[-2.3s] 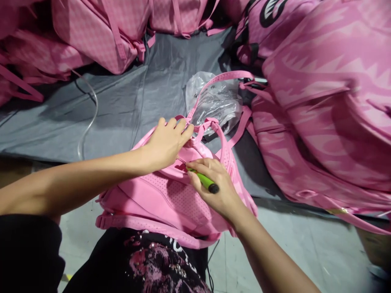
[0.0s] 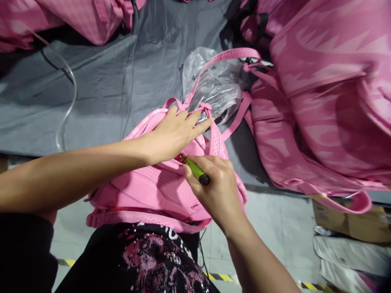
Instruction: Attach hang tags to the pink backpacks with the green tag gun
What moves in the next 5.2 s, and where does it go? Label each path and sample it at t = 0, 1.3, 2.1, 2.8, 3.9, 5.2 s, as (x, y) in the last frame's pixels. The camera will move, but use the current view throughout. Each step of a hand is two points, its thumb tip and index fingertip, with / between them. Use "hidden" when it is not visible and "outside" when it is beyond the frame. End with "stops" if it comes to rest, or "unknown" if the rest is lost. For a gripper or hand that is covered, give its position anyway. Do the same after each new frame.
green tag gun: (196, 169) (196, 169) (181, 167) (183, 164) (182, 160) (175, 158)
pink camouflage backpack: (166, 177) (170, 178) (177, 183) (180, 183) (184, 180) (176, 179)
left hand: (181, 143)/(210, 119) (181, 140)/(210, 118) (155, 151)/(184, 102) (154, 144)/(191, 109) (153, 137)/(184, 113) (155, 133)/(182, 112)
right hand: (184, 166)/(182, 159) (185, 165)/(183, 159) (171, 162)/(169, 153) (173, 160)/(173, 152) (171, 158)/(169, 149) (165, 155)/(165, 149)

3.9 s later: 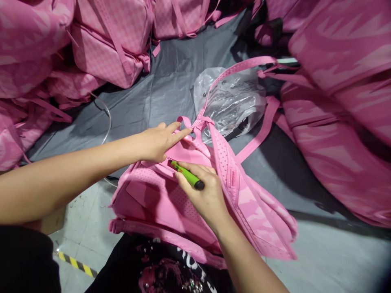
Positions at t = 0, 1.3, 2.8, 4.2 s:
green tag gun: (188, 175) (181, 173) (286, 126) (191, 170)
pink camouflage backpack: (195, 198) (187, 196) (183, 200) (175, 207)
left hand: (163, 154)/(191, 130) (165, 150)/(189, 130) (161, 147)/(187, 130) (151, 171)/(144, 146)
right hand: (177, 173)/(175, 165) (171, 170)/(171, 164) (265, 129)/(265, 128) (198, 171)/(187, 171)

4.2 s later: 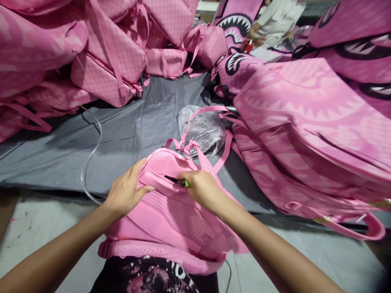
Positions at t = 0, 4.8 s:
left hand: (149, 184)/(143, 161) (73, 164)/(62, 163)

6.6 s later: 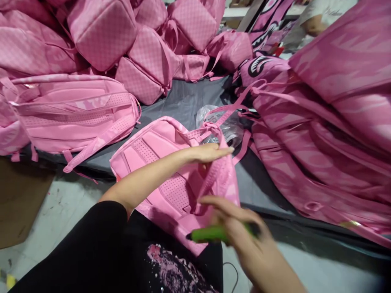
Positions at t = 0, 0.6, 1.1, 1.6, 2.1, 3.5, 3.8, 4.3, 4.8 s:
green tag gun: (221, 234) (227, 161) (219, 171) (216, 169) (219, 158) (211, 160) (213, 158) (208, 160) (241, 185)
pink camouflage backpack: (165, 175) (168, 173) (170, 168) (172, 166) (169, 160) (164, 156) (166, 157) (165, 159) (186, 173)
right hand: (209, 206)/(197, 201) (219, 156)/(217, 153) (208, 163)/(211, 161) (208, 164)/(209, 159) (206, 150)/(204, 157) (199, 154)/(200, 156) (198, 153)/(200, 156) (197, 155)/(199, 156) (212, 176)/(217, 155)

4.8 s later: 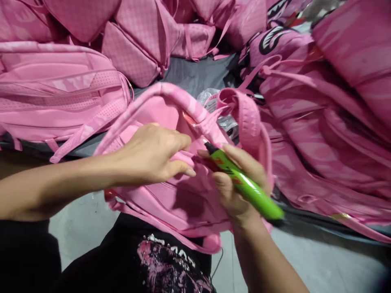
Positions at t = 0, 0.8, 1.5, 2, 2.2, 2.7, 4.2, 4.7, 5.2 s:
green tag gun: (244, 184) (210, 163) (204, 180) (216, 167) (217, 165) (219, 161) (213, 163) stops
pink camouflage backpack: (180, 167) (190, 177) (187, 179) (190, 177) (189, 176) (185, 171) (187, 168) (191, 165) (194, 167)
left hand: (189, 165)/(172, 159) (177, 151)/(167, 142) (186, 145)/(210, 124) (191, 144)/(216, 126) (190, 145)/(219, 130) (193, 142)/(215, 127) (196, 141)/(221, 128) (199, 144)/(215, 124) (195, 140)/(215, 125)
right hand: (210, 171)/(218, 146) (196, 156)/(197, 147) (193, 175)/(196, 162) (201, 162)/(201, 156) (203, 162)/(200, 157) (207, 158)/(202, 154) (203, 161)/(197, 155) stops

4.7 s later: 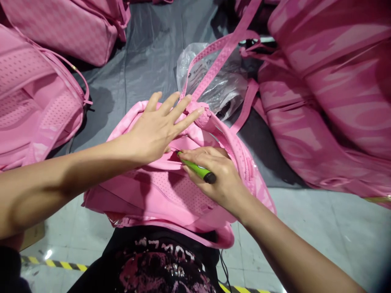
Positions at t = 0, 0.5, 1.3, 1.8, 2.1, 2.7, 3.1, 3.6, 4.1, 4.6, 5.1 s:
green tag gun: (197, 168) (199, 169) (189, 165) (185, 165) (185, 163) (184, 164) (182, 168) (179, 167) (171, 163) (168, 158) (166, 157)
pink camouflage backpack: (174, 175) (179, 177) (175, 177) (172, 176) (170, 175) (175, 179) (175, 185) (183, 190) (179, 185) (175, 175) (178, 178)
left hand: (181, 143)/(199, 109) (175, 138)/(199, 110) (168, 134)/(196, 107) (169, 135)/(195, 109) (169, 133)/(196, 108) (170, 138)/(197, 107) (156, 149)/(175, 100) (146, 138)/(173, 109) (136, 137)/(161, 99) (138, 135)/(163, 99) (140, 130)/(161, 102)
right hand: (186, 167)/(178, 161) (187, 167)/(179, 160) (174, 159)/(175, 154) (173, 158)/(175, 154) (174, 157)/(175, 154) (173, 158)/(174, 155) (173, 164)/(172, 160) (170, 164)/(169, 157) (158, 159)/(158, 151) (158, 155)/(159, 149) (150, 151)/(150, 145)

